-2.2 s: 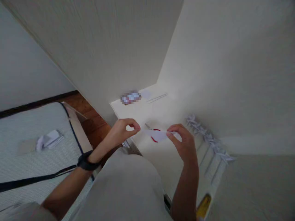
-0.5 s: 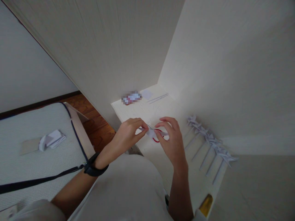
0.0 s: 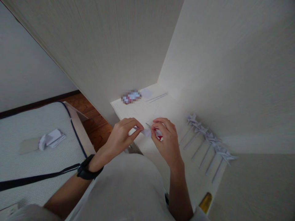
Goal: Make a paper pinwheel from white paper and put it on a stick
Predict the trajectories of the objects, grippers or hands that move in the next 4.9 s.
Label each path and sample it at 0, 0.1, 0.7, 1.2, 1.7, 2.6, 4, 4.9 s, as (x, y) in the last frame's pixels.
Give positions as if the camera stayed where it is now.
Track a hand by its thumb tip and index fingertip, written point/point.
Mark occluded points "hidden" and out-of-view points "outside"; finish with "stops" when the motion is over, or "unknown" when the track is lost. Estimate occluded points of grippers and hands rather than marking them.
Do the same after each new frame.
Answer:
square white paper: (148, 133) (145, 131) (150, 130) (151, 132) (148, 125) (160, 77) (178, 91) (190, 94)
left hand: (141, 129)/(142, 131) (134, 126)/(135, 128) (143, 126)/(143, 127) (145, 128)/(147, 130) (140, 123)/(139, 126) (158, 87)/(155, 79) (189, 97)/(183, 90) (182, 116)/(177, 122)
right hand: (156, 130)/(153, 130) (167, 129)/(165, 129) (159, 127)/(157, 127) (159, 128)/(156, 128) (155, 128)/(153, 129) (174, 90)/(170, 94) (201, 102)/(198, 108) (215, 99)/(210, 108)

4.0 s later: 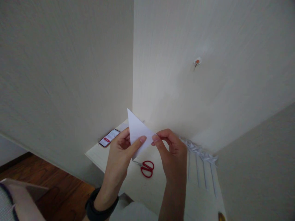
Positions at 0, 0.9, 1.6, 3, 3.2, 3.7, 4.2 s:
square white paper: (138, 133) (147, 132) (146, 132) (146, 145) (145, 146) (141, 151) (137, 142)
left hand: (146, 136)/(143, 130) (146, 151)/(146, 156) (145, 148)/(145, 143) (142, 145)/(144, 143) (141, 144)/(143, 144) (140, 145)/(142, 139) (142, 149)/(135, 130)
right hand: (154, 136)/(155, 141) (161, 131)/(161, 138) (159, 132)/(160, 138) (150, 142)/(151, 140) (149, 144)/(148, 140) (151, 147)/(139, 143) (154, 141)/(137, 136)

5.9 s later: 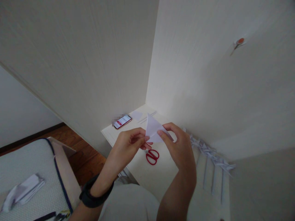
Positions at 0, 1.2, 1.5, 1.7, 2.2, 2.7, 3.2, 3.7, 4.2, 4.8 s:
square white paper: (155, 130) (155, 136) (156, 140) (156, 142) (156, 146) (154, 147) (150, 135) (144, 130) (141, 126) (143, 127)
left hand: (151, 138)/(150, 141) (151, 143)/(147, 147) (149, 144)/(147, 151) (147, 145)/(145, 152) (144, 148)/(143, 155) (140, 148)/(141, 155) (143, 141)/(142, 146) (138, 138)/(136, 143) (137, 136)/(135, 138) (140, 135)/(139, 138)
right hand: (160, 130)/(160, 132) (159, 131)/(160, 136) (158, 133)/(158, 136) (158, 133)/(158, 137) (158, 130)/(155, 133) (161, 127)/(155, 132) (157, 130)/(157, 137) (155, 129)/(156, 133) stops

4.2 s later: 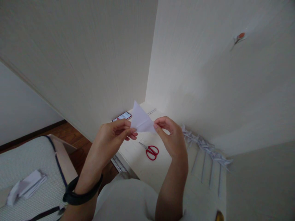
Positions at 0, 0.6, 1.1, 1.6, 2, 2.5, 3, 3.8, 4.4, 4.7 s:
square white paper: (141, 120) (142, 121) (144, 130) (145, 131) (146, 131) (146, 130) (149, 130) (148, 139) (171, 140) (166, 136)
left hand: (137, 130)/(135, 132) (140, 129)/(139, 133) (138, 125)/(140, 121) (142, 129)/(145, 130) (143, 129)/(146, 132) (140, 127)/(142, 130) (144, 126)/(145, 127) (142, 133)/(144, 135) (139, 134)/(140, 136) (154, 144)/(152, 124)
right hand: (154, 125)/(153, 126) (154, 124)/(154, 126) (149, 129)/(148, 132) (148, 128)/(147, 130) (151, 128)/(149, 130) (167, 126)/(166, 127) (159, 123)/(159, 127) (156, 129)/(156, 132) (185, 131)/(186, 133) (178, 128)/(178, 129)

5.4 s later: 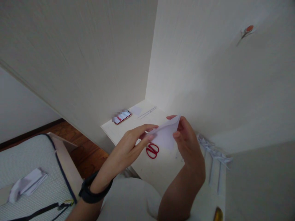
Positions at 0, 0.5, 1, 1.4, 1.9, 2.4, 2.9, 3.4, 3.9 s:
square white paper: (165, 133) (157, 139) (156, 142) (164, 143) (162, 140) (152, 133) (140, 126) (135, 119) (128, 113)
red-handled scissors: (151, 149) (151, 149) (151, 149) (151, 149) (151, 149) (151, 149) (147, 149) (136, 145) (131, 172)
left hand: (154, 136)/(158, 133) (151, 134)/(155, 137) (154, 138)/(154, 132) (164, 140)/(162, 133) (164, 140)/(162, 134) (152, 133)/(150, 128) (138, 125)/(136, 120) (126, 122)/(125, 112) (118, 113)/(113, 99)
right hand: (175, 132)/(169, 121) (168, 132)/(169, 132) (164, 131)/(167, 137) (171, 133)/(175, 139) (172, 130)/(171, 137) (150, 144)/(151, 140) (152, 152)/(149, 148) (145, 148)/(143, 146) (141, 159)/(135, 151)

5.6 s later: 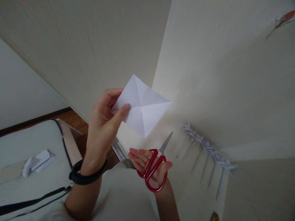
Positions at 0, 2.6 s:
square white paper: (141, 106) (156, 135)
red-handled scissors: (155, 163) (163, 134)
left hand: (132, 105)/(129, 94) (154, 129)/(158, 124)
right hand: (171, 162)/(137, 152) (172, 137)/(165, 134)

